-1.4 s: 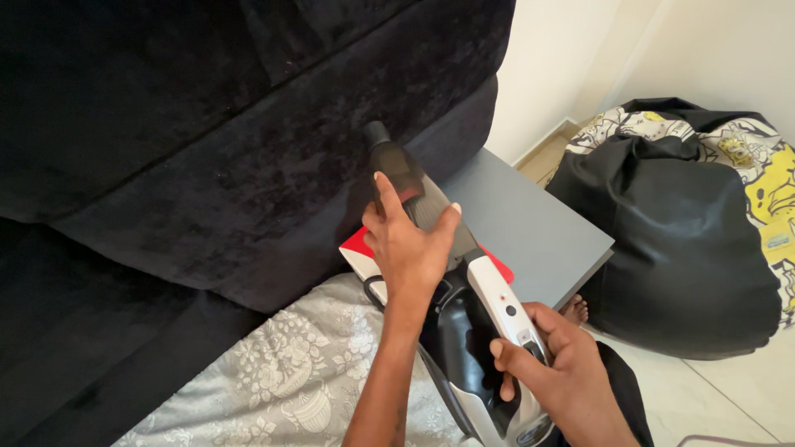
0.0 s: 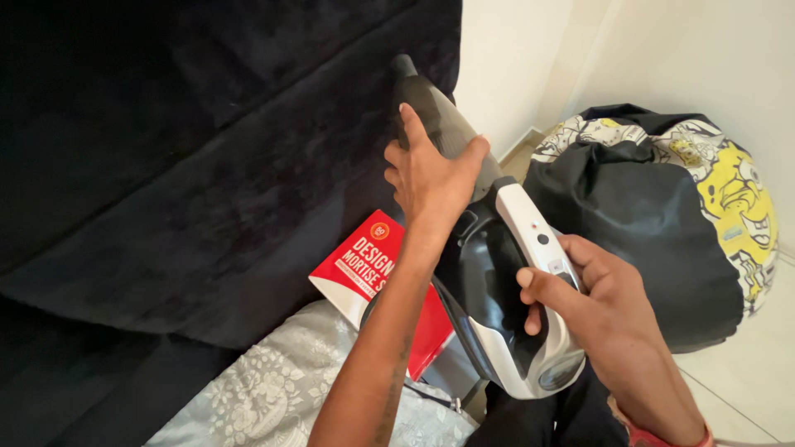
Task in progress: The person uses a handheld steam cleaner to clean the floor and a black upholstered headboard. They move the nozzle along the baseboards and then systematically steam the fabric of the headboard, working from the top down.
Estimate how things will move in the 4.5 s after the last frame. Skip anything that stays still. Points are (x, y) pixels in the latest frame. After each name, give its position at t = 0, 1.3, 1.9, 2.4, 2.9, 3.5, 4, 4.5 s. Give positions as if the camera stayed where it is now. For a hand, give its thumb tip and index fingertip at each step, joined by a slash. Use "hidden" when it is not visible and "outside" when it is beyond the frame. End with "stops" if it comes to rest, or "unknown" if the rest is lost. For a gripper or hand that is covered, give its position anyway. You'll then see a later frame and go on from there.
black and white handheld cleaner: (487, 226) (538, 157) (508, 186) (472, 224) (444, 256) (405, 290) (373, 328) (334, 372)
left hand: (487, 145)/(398, 106) (536, 83)/(453, 48) (502, 100)/(414, 69) (460, 136)/(368, 109) (418, 151)/(351, 106) (382, 184)/(314, 140) (346, 217)/(264, 179) (294, 252)/(206, 219)
right hand: (526, 280)/(522, 264) (569, 190)/(566, 186) (536, 224)/(537, 221) (501, 288)/(499, 269) (469, 330)/(476, 300) (428, 385)/(439, 340) (395, 430)/(408, 374) outside/(376, 417)

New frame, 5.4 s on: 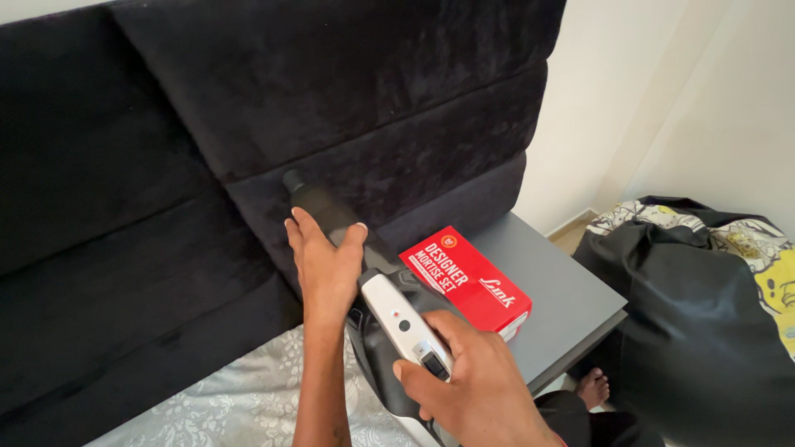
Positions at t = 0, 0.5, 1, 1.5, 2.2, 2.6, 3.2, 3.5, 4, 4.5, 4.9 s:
black and white handheld cleaner: (380, 303) (369, 307) (399, 297) (432, 282) (388, 297) (360, 311) (393, 293) (429, 274) (469, 256) (477, 267) (450, 298)
left hand: (360, 226)/(292, 210) (351, 228)/(280, 229) (384, 218)/(315, 219) (421, 206)/(351, 203) (370, 220)/(306, 223) (337, 233)/(270, 240) (375, 216)/(304, 219) (414, 201)/(344, 198) (458, 186)/(385, 180) (466, 200)/(396, 194) (437, 230)/(371, 224)
right hand: (395, 367)/(410, 332) (384, 372)/(401, 333) (410, 354)/(426, 323) (446, 341)/(461, 312) (409, 361)/(414, 323) (385, 377)/(391, 339) (416, 356)/(422, 317) (447, 328)/(456, 303) (490, 310)/(492, 294) (493, 313)/(499, 298) (467, 348)/(473, 322)

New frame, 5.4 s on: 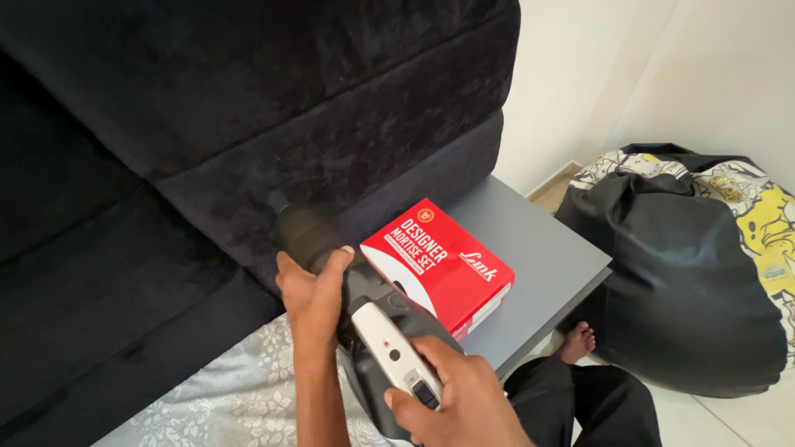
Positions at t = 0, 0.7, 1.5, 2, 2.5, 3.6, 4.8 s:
black and white handheld cleaner: (366, 328) (338, 369) (395, 330) (438, 294) (465, 266) (509, 230) (623, 135)
left hand: (347, 250)/(281, 253) (320, 293)/(287, 292) (380, 261)/(318, 260) (424, 231)/(359, 225) (457, 206)/(390, 198) (506, 172)/(437, 156) (595, 67)/(506, 85)
right hand: (392, 398)/(400, 356) (366, 438)/(372, 390) (411, 387)/(415, 359) (454, 339)/(459, 318) (484, 309)/(488, 292) (531, 287)/(536, 272) (694, 192)/(694, 186)

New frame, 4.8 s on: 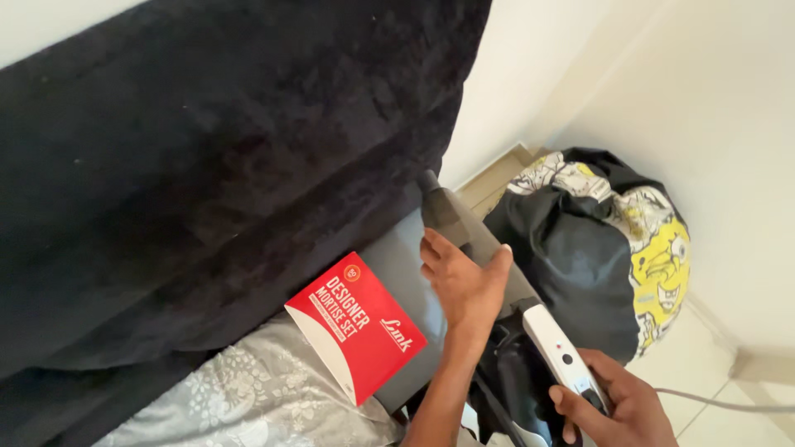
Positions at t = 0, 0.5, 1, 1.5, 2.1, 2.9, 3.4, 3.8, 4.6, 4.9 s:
black and white handheld cleaner: (517, 323) (553, 285) (592, 249) (613, 236) (645, 224) (641, 224) (604, 267) (542, 309) (437, 410) outside
left hand: (505, 252)/(424, 233) (537, 213)/(452, 200) (575, 171)/(480, 160) (595, 148)/(487, 133) (627, 124)/(503, 104) (606, 115)/(470, 106) (565, 154)/(421, 152) (505, 199)/(355, 192) (364, 292)/(204, 307) (306, 329)/(165, 344)
right hand: (558, 393)/(565, 369) (586, 344)/(583, 321) (625, 304)/(628, 287) (655, 296)/(643, 273) (693, 298)/(678, 272) (711, 300)/(691, 276) (673, 345)/(647, 311) (598, 395)/(576, 346) outside outside

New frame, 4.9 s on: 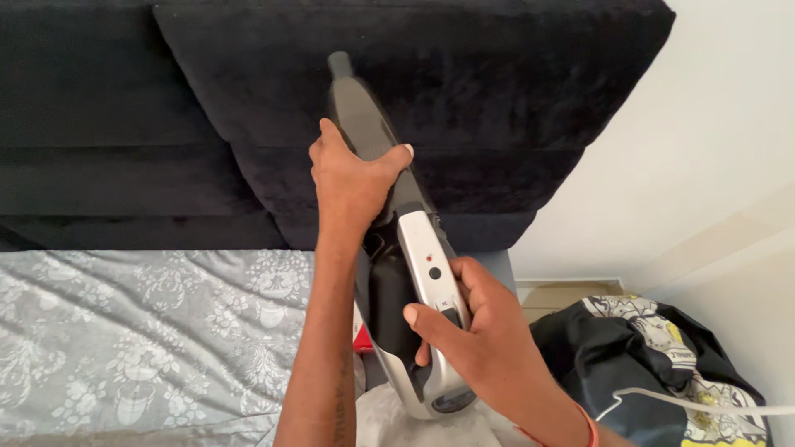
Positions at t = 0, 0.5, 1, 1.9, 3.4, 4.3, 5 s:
black and white handheld cleaner: (405, 240) (341, 232) (297, 212) (240, 199) (259, 241) (290, 268) (329, 277)
left hand: (407, 151)/(337, 123) (338, 143)/(257, 123) (291, 129)/(244, 123) (233, 117)/(194, 116) (257, 178)/(232, 176) (295, 213)/(251, 210) (335, 218)/(289, 210)
right hand: (411, 308)/(421, 288) (339, 300)/(358, 283) (288, 277)/(315, 266) (225, 255)/(258, 245) (250, 283)/(275, 273) (276, 300)/(297, 290) (320, 310)/(340, 300)

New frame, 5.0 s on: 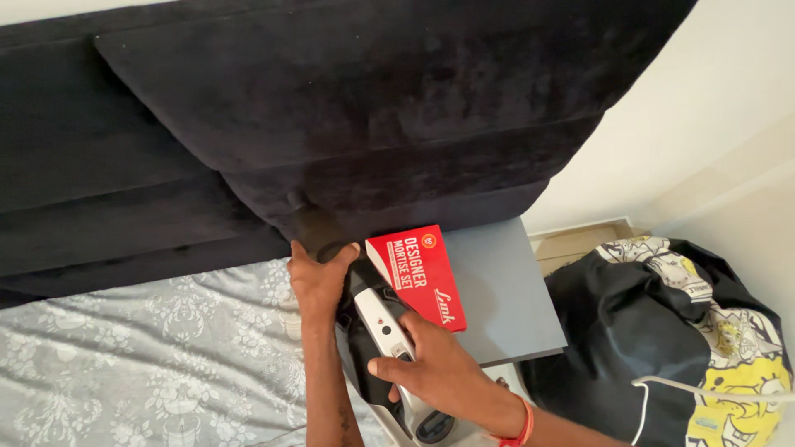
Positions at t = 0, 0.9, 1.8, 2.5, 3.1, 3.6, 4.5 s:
black and white handheld cleaner: (365, 314) (433, 312) (507, 298) (552, 293) (600, 282) (648, 272) (677, 271)
left hand: (355, 243)/(301, 239) (421, 247)/(355, 233) (500, 235)/(433, 214) (545, 229)/(476, 205) (596, 221)/(523, 190) (639, 211)/(565, 178) (666, 212)/(590, 184)
right hand: (372, 367)/(387, 345) (453, 369)/(463, 353) (533, 346)/(538, 338) (583, 336)/(584, 334) (637, 323)/(629, 319) (680, 307)/(677, 310) (696, 310)/(700, 307)

